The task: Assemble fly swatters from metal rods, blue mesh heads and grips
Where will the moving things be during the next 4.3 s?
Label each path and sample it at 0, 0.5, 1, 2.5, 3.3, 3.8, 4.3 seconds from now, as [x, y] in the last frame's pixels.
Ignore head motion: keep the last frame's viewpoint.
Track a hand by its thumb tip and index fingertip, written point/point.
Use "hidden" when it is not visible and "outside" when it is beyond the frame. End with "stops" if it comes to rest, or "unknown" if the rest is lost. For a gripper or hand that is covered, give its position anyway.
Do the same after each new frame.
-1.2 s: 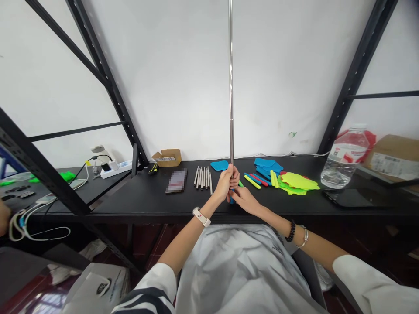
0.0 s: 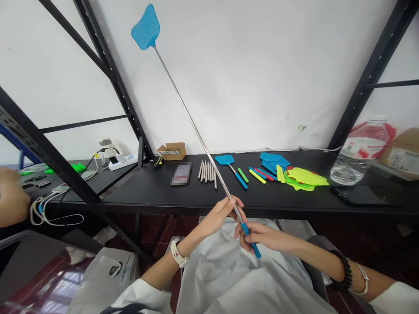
extended telescopic fly swatter with blue head and blue grip: [198, 137] [217, 83] [185, 80] [221, 181] [217, 181] [210, 180] [207, 182]
left hand: [235, 197]/[244, 208] [195, 205]/[218, 188] [100, 138]/[100, 107] [129, 174]/[131, 170] [122, 176]/[128, 171] [131, 170]/[137, 167] [129, 168]/[134, 166]
right hand: [246, 240]/[237, 239] [249, 226]/[250, 231] [247, 216]/[258, 225] [317, 185]/[314, 181] [312, 185]/[307, 186] [294, 187]/[291, 186] [291, 194]/[281, 186]

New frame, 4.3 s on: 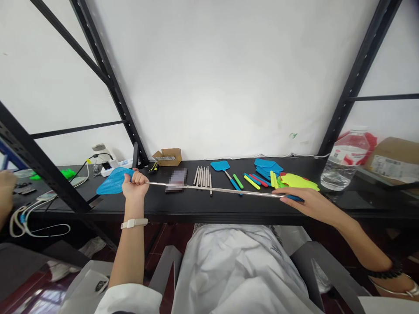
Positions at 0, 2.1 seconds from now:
left hand: [124, 175]/[129, 173] [147, 175]/[152, 172]

